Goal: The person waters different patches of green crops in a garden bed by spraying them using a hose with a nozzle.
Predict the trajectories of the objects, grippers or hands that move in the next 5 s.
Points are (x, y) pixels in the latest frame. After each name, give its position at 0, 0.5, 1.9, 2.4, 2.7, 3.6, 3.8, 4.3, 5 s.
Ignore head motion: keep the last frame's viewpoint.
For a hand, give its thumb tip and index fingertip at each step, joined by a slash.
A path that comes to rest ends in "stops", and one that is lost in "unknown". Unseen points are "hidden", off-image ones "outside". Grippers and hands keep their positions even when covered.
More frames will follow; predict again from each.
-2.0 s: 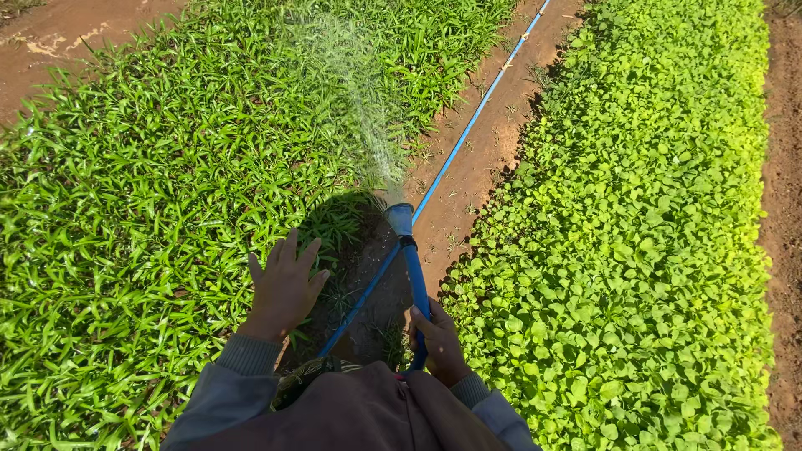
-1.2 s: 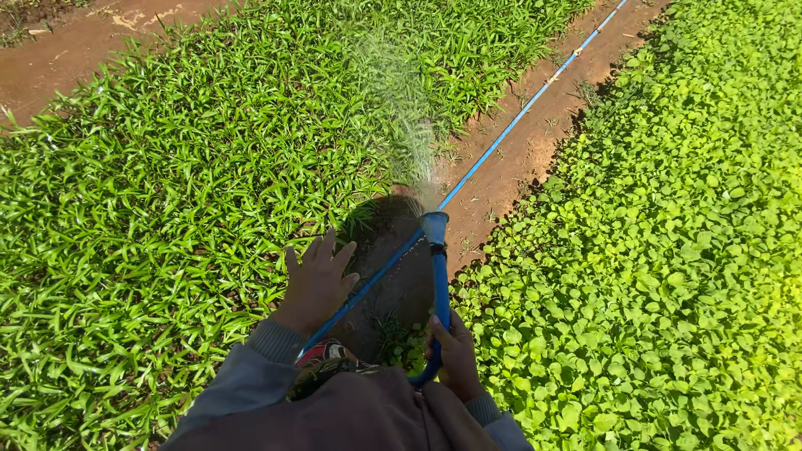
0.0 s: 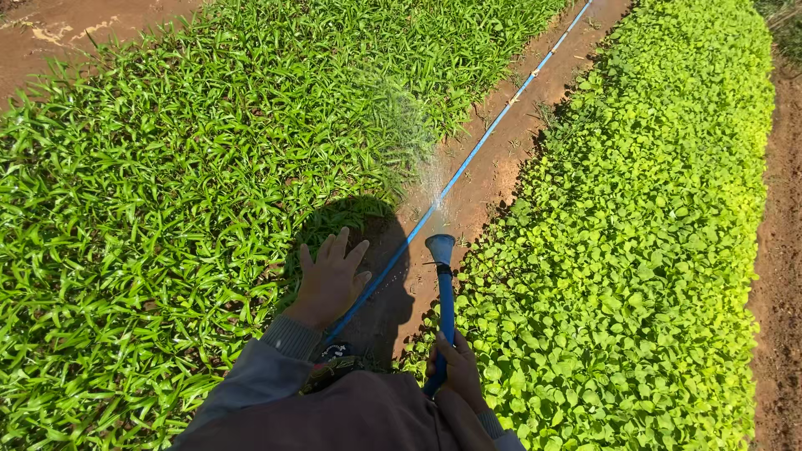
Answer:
blue hose with spray nozzle: (445, 287) (440, 259) (446, 244) (454, 247) (467, 254) (493, 272) (495, 276) (475, 290) (471, 289)
left hand: (368, 275)/(363, 241) (363, 238)/(359, 206) (362, 219)/(360, 191) (371, 224)/(369, 195) (382, 232)/(379, 203) (404, 261)/(401, 230) (406, 268)/(404, 237) (403, 281)/(400, 249) (401, 281)/(397, 249)
right hand: (441, 335)/(437, 336) (432, 300)/(430, 304) (432, 282)/(430, 286) (442, 286)/(439, 288) (454, 295)/(453, 296) (479, 315)/(478, 315) (483, 321)/(481, 321) (471, 331)/(469, 336) (468, 333)/(462, 331)

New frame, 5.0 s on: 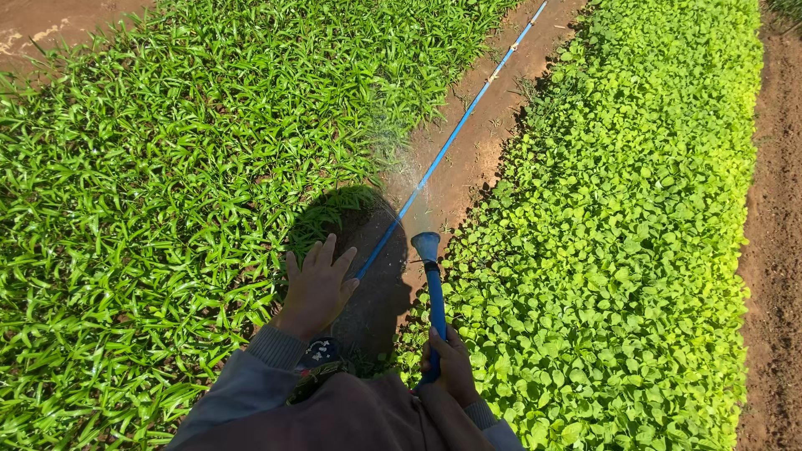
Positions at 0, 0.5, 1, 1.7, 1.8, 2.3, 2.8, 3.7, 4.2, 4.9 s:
blue hose with spray nozzle: (435, 283) (415, 269) (398, 251) (380, 235) (375, 233) (360, 222) (338, 218) (330, 220) (357, 216) (416, 183)
left hand: (356, 282)/(350, 249) (339, 276)/(333, 242) (320, 266)/(310, 232) (293, 259)/(280, 224) (288, 257)/(277, 223) (270, 244)/(258, 210) (262, 234)/(249, 202) (255, 234)/(242, 201) (287, 218)/(279, 187) (358, 171)/(347, 148)
right hand: (432, 329)/(428, 327) (414, 323)/(412, 323) (401, 304)/(398, 302) (381, 286)/(379, 286) (378, 284)/(376, 284) (366, 273)/(362, 268) (348, 268)/(347, 271) (342, 264)/(342, 268) (361, 260)/(356, 258) (424, 216)/(419, 218)

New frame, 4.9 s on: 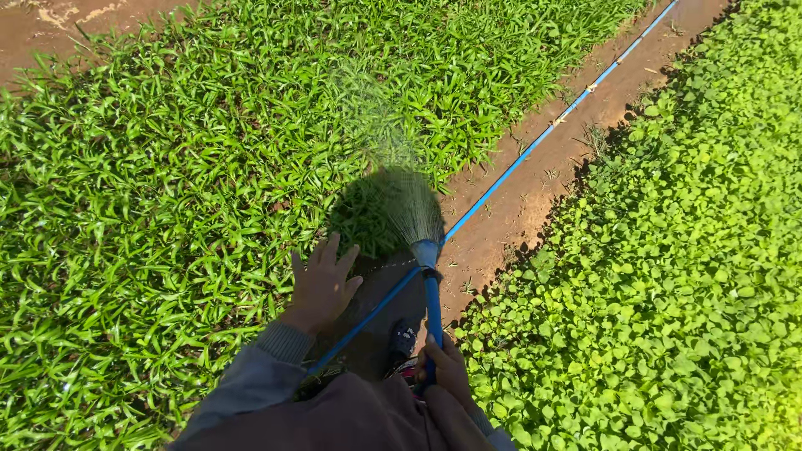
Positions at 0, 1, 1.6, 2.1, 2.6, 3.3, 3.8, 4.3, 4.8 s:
blue hose with spray nozzle: (432, 291) (581, 122) (577, 71) (578, 58) (597, 53) (589, 51) (537, 70) stops
left hand: (359, 280)/(353, 246) (501, 151)/(496, 116) (514, 82)/(502, 56) (546, 58)/(537, 32) (593, 52)/(577, 32) (581, 75)/(562, 59) (552, 103)/(531, 92) (543, 111)/(520, 101) (538, 110)/(515, 100)
right hand: (431, 338)/(426, 336) (587, 143)/(587, 127) (590, 86)/(584, 79) (588, 72)/(583, 64) (611, 62)/(599, 57) (612, 66)/(595, 54) (564, 89)/(544, 70) stops

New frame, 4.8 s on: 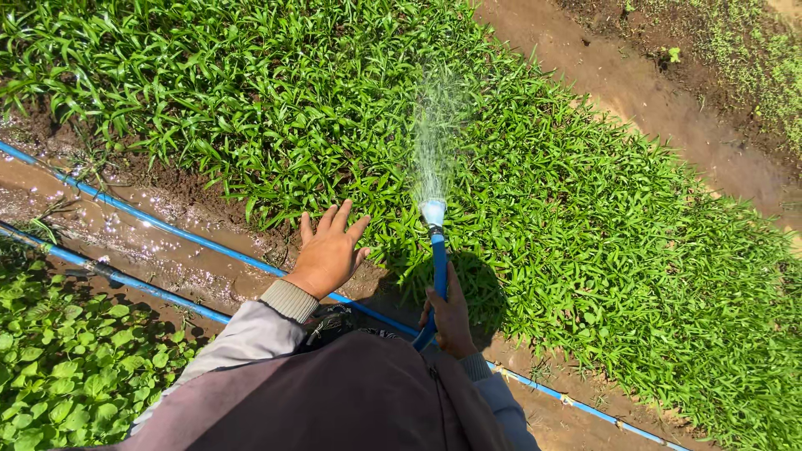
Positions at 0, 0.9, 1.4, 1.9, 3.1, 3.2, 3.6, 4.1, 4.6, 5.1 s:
blue hose with spray nozzle: (439, 252) (436, 232) (435, 224) (436, 225) (384, 200) (378, 210) (390, 210) (390, 232) (389, 260) (370, 268)
left hand: (366, 253)/(365, 218) (358, 243)/(357, 209) (351, 242)/(348, 208) (355, 245)/(354, 210) (306, 239)/(294, 205) (309, 237)/(298, 202) (304, 237)/(289, 201) (311, 249)/(299, 216) (321, 265)/(308, 232) (299, 269)/(283, 242)
right hand: (430, 289)/(451, 265) (426, 274)/(446, 248) (424, 266)/(444, 240) (424, 266)/(445, 241) (385, 245)/(398, 209) (384, 251)/(392, 220) (394, 252)/(405, 223) (396, 273)/(399, 246) (398, 298)/(404, 267) (384, 306)/(389, 273)

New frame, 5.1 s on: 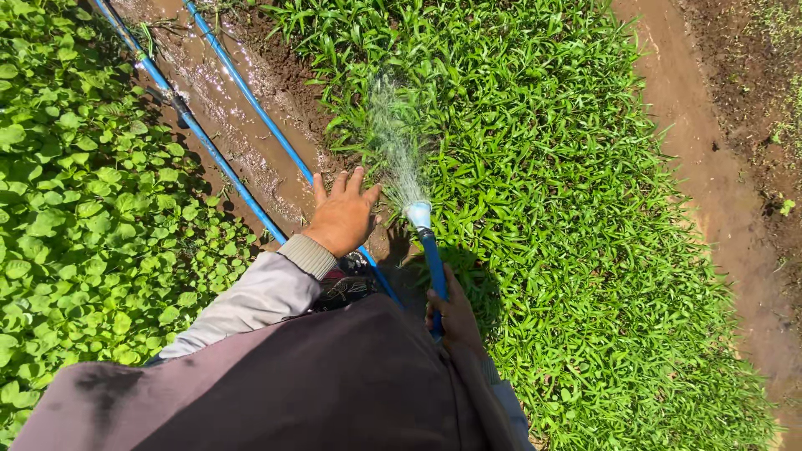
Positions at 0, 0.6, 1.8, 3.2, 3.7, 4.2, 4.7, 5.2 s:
blue hose with spray nozzle: (431, 252) (468, 249) (507, 287) (536, 312) (523, 313) (530, 329) (534, 359) (537, 391)
left hand: (380, 219)/(378, 185) (389, 211)/(388, 176) (458, 239)/(475, 210) (474, 244)/(498, 219) (481, 259)/(504, 234) (480, 263)/(503, 239) (487, 290)/(510, 267) (495, 330)/(521, 306)
right hand: (427, 293)/(444, 266) (450, 285)/(468, 271) (472, 311)/(472, 305) (497, 324)/(495, 320) (486, 329)/(483, 324) (491, 337)/(488, 337) (494, 365)/(495, 362) (498, 399)/(495, 395)

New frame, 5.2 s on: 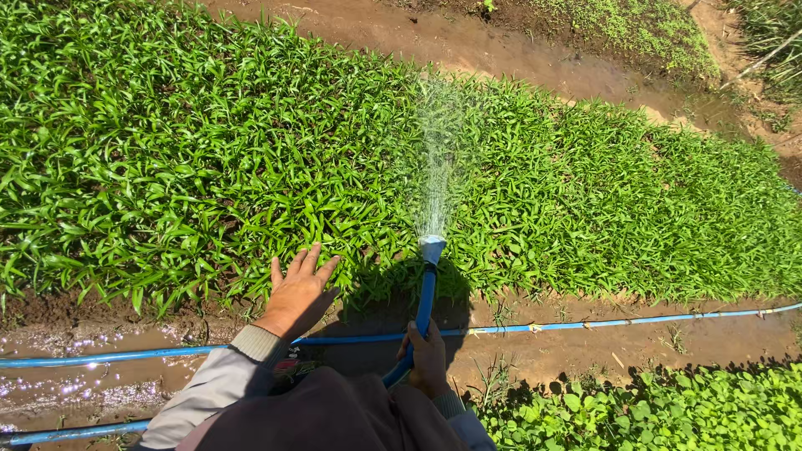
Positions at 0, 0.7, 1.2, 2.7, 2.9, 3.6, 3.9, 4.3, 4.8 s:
blue hose with spray nozzle: (427, 286) (424, 272) (414, 251) (324, 208) (313, 208) (329, 209) (327, 207) (350, 209) (376, 220)
left hand: (338, 292)/(336, 257) (337, 289)/(337, 255) (289, 270)/(286, 236) (210, 243)/(207, 209) (209, 244)/(207, 210) (213, 249)/(211, 214) (216, 249)/(215, 214) (221, 248)/(221, 213) (232, 251)/(235, 215)
right hand: (412, 322)/(410, 321) (412, 309)/(429, 290) (401, 283)/(421, 264) (317, 247)/(340, 224) (309, 250)/(331, 225) (321, 246)/(345, 226) (320, 244)/(342, 223) (338, 244)/(363, 226) (360, 250)/(387, 235)

